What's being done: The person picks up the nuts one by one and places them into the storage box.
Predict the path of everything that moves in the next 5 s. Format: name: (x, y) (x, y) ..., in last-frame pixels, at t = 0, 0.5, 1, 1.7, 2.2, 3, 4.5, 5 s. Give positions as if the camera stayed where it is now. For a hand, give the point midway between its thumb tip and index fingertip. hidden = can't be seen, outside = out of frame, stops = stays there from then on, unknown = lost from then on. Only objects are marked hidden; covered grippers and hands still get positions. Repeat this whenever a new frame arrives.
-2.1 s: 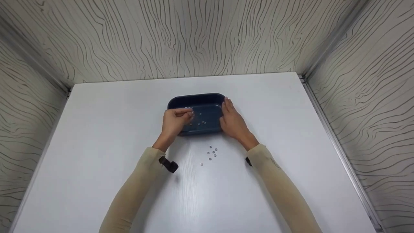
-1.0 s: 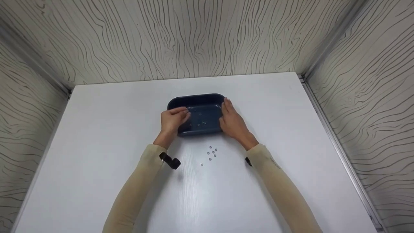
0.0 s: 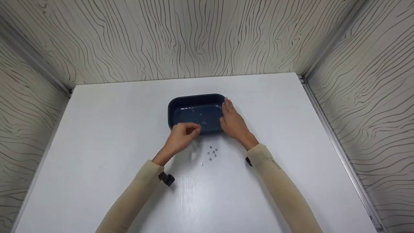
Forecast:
left hand: (206, 135) (209, 152) (211, 167) (208, 171) (205, 172) (204, 172) (206, 160) (204, 151)

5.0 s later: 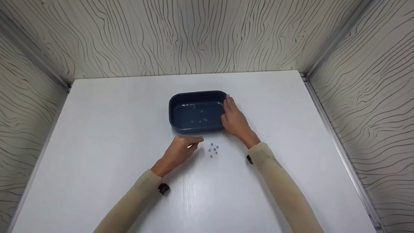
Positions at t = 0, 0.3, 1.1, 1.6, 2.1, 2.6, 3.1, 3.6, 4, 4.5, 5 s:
small silver nut: hidden hidden (195, 114) (192, 110) (198, 112) (204, 114) (210, 115) stops
left hand: (205, 148) (203, 136) (201, 120) (196, 116) (195, 112) (194, 112) (187, 110) (181, 110) (180, 108) (179, 108) (179, 112)

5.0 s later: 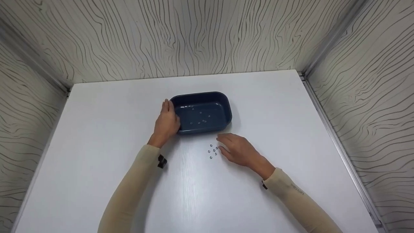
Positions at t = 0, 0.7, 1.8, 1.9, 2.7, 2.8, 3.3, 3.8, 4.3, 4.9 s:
small silver nut: (217, 148) hidden hidden hidden hidden hidden hidden hidden hidden (209, 117)
right hand: (223, 148) (222, 156) (226, 159) (227, 158) (226, 157) (226, 157) (226, 153) (220, 145) (218, 136) (215, 123)

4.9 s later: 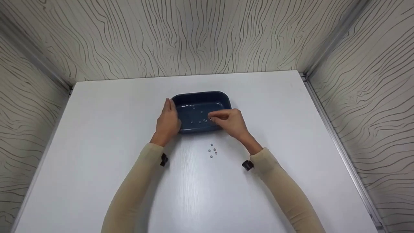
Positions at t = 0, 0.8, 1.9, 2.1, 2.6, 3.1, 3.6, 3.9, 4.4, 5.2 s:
small silver nut: (210, 116) (210, 108) (202, 108) stops
right hand: (215, 123) (216, 112) (215, 109) (213, 114) (214, 134) (217, 151) (220, 163) (222, 164) stops

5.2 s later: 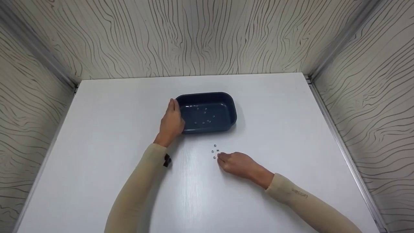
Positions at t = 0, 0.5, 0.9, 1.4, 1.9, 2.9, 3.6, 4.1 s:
small silver nut: hidden hidden hidden hidden hidden (215, 118) (216, 110) (216, 106)
right hand: (227, 163) (227, 162) (227, 158) (224, 154) (224, 142) (221, 125) (221, 116) (222, 111)

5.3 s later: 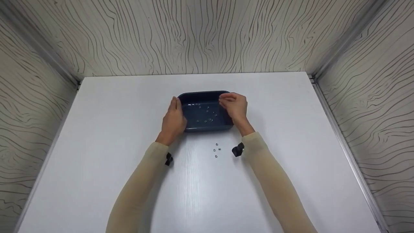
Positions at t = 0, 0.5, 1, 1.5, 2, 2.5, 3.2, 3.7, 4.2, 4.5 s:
small silver nut: (219, 150) (219, 150) (219, 150) (219, 150) hidden hidden hidden hidden (219, 147) (221, 140)
right hand: (225, 104) (225, 110) (225, 125) (223, 149) (225, 154) (222, 158) (224, 160) (226, 158) (227, 154) (227, 148)

